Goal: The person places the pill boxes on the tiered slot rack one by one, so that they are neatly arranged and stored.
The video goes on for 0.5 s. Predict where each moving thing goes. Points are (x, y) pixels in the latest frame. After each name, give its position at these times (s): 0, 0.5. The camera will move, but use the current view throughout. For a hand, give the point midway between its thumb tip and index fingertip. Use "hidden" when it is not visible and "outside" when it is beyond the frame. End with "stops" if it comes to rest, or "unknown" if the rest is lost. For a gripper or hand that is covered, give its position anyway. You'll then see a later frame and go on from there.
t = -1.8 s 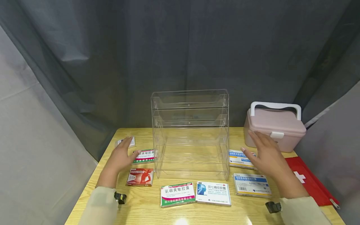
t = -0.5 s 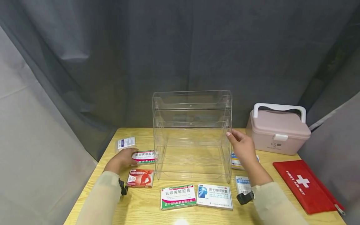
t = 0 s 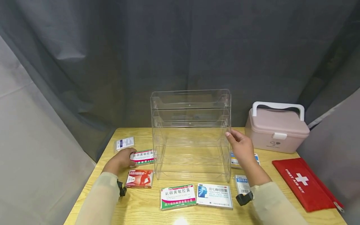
left hand: (144, 157) (137, 154)

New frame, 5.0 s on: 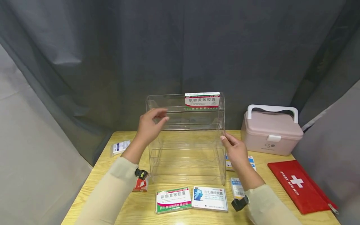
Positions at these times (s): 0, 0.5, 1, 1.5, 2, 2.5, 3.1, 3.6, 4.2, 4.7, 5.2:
red-orange pill box: (141, 184) (141, 184) (136, 182) (136, 182) (129, 179) (126, 173) (116, 144) (132, 95) (162, 89) (165, 97) (166, 101)
left hand: (174, 115) (146, 161) (136, 176) (136, 177) (131, 179) (124, 170) (115, 148) (126, 99) (156, 88) (161, 93) (161, 97)

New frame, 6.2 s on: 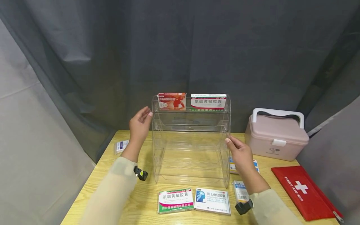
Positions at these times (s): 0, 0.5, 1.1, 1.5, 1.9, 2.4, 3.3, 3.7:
white, blue and yellow pill box: (233, 166) (233, 166) (233, 166) (244, 166) (244, 165) (246, 164) (258, 133) (211, 117)
left hand: (157, 110) (162, 128) stops
right hand: (231, 136) (232, 136) (240, 141) (254, 161) (253, 165) (259, 161) (281, 126) (233, 110)

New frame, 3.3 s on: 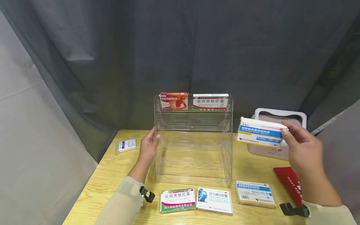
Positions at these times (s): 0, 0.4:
white, blue and yellow pill box: (261, 133) (216, 116)
right hand: (283, 126) (235, 109)

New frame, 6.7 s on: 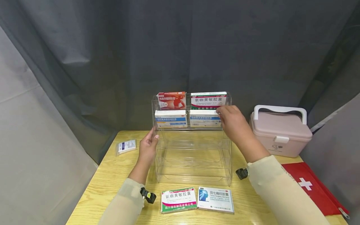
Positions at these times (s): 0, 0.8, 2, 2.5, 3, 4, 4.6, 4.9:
white pill box with blue head picture: (215, 199) (215, 199) (215, 199) (217, 203) (225, 205) (214, 177) (191, 134) (182, 136)
right hand: (223, 113) (229, 131) (230, 195) (232, 199) (239, 202) (232, 167) (211, 131) (199, 132)

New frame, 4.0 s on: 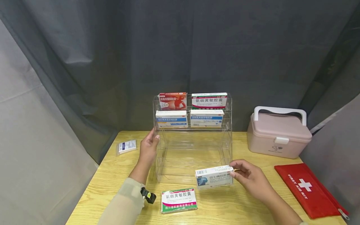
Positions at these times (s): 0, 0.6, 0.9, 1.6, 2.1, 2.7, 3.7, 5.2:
white pill box with blue head picture: (214, 177) (192, 134) (182, 136) (173, 137) stops
green, white and magenta pill box: (179, 200) (179, 200) (179, 200) (179, 200) (179, 200) (179, 200) (178, 204) (195, 197)
right hand: (233, 168) (212, 132) (200, 132) (191, 134) (196, 144) (197, 194) (196, 199) (212, 188)

